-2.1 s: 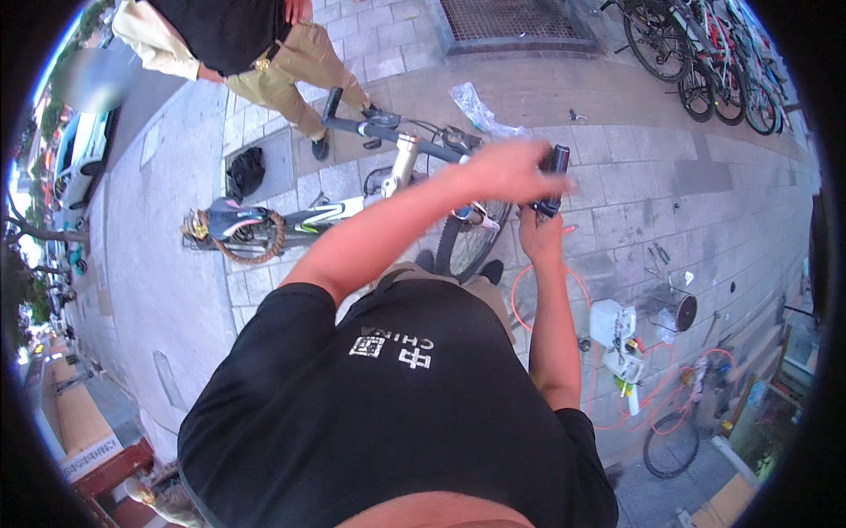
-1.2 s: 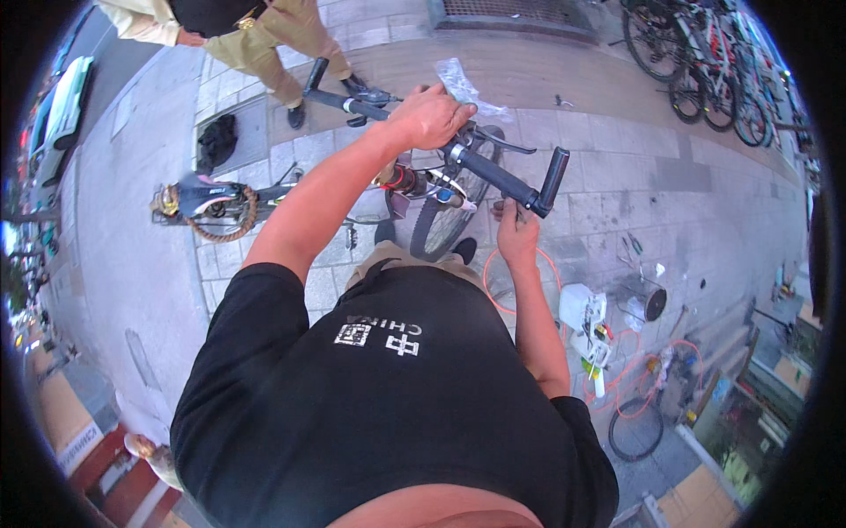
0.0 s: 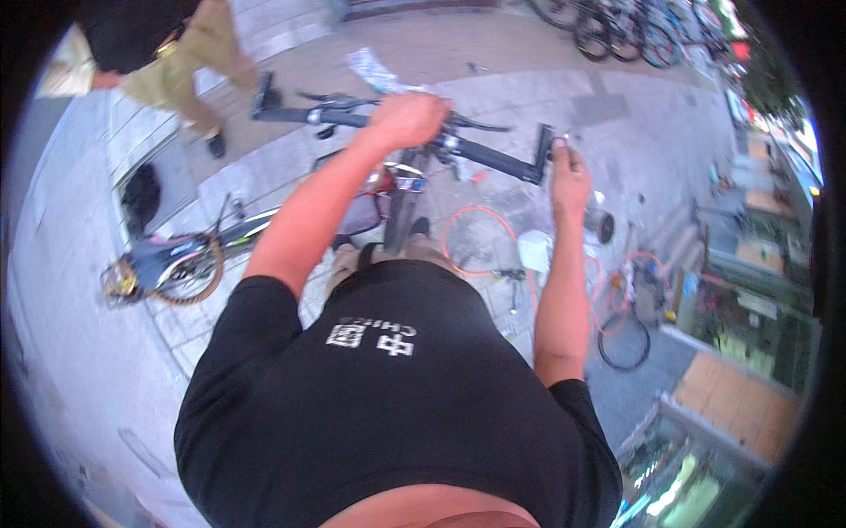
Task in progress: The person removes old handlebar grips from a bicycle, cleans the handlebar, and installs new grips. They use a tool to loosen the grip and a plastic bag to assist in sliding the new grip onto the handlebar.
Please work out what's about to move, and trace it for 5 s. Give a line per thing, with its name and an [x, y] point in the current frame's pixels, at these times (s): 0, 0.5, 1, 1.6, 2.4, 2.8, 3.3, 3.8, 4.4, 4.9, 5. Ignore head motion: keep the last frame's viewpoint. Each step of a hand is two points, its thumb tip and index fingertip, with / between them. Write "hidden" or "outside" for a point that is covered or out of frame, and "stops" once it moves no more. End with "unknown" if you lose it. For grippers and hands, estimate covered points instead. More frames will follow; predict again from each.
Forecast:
white and black mountain bicycle: [383, 176] [364, 185] [379, 188] [382, 184] [364, 175] stops
metal hex key: [566, 140] [553, 135] [548, 134] [489, 195] [454, 169] [455, 167] [461, 170] [459, 166] hidden hidden hidden
left hand: [453, 110]/[432, 120] [458, 117]/[437, 125] [456, 114]/[432, 124] [460, 108]/[440, 112] [417, 147]/[410, 141] [438, 162]/[445, 170] [447, 164]/[454, 171] [444, 162]/[454, 167] [428, 153]/[437, 159] stops
right hand: [564, 147]/[557, 154] [537, 136]/[535, 153] [536, 132]/[530, 150] [492, 208]/[490, 199] [475, 182]/[473, 172] [474, 178]/[472, 169] [478, 178]/[477, 170] [478, 174]/[476, 167] [453, 175]/[454, 168] stops

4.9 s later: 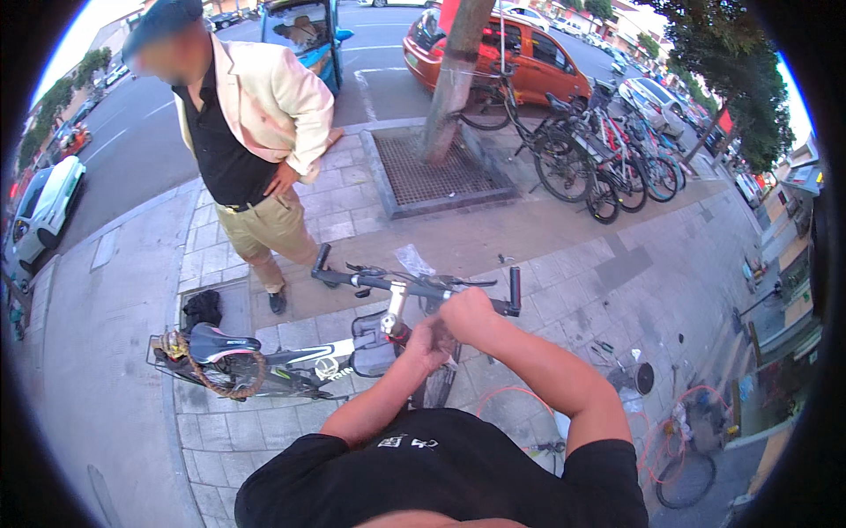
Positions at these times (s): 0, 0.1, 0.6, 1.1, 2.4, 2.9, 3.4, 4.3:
metal hex key: hidden hidden hidden [465, 335] hidden hidden [464, 316] [455, 312]
left hand: [440, 310]/[447, 315] [439, 311]/[446, 315] [442, 311]/[449, 315] [446, 316]/[452, 324] [439, 326]/[434, 317] [438, 324]/[429, 324] [449, 313]/[453, 321] [448, 313]/[452, 321]
right hand: [456, 323]/[457, 322] [453, 322]/[455, 321] [460, 326]/[460, 320] [475, 330]/[480, 327] [424, 346]/[427, 341] [434, 348]/[435, 345] [483, 323]/[478, 314] [477, 312]/[476, 307]

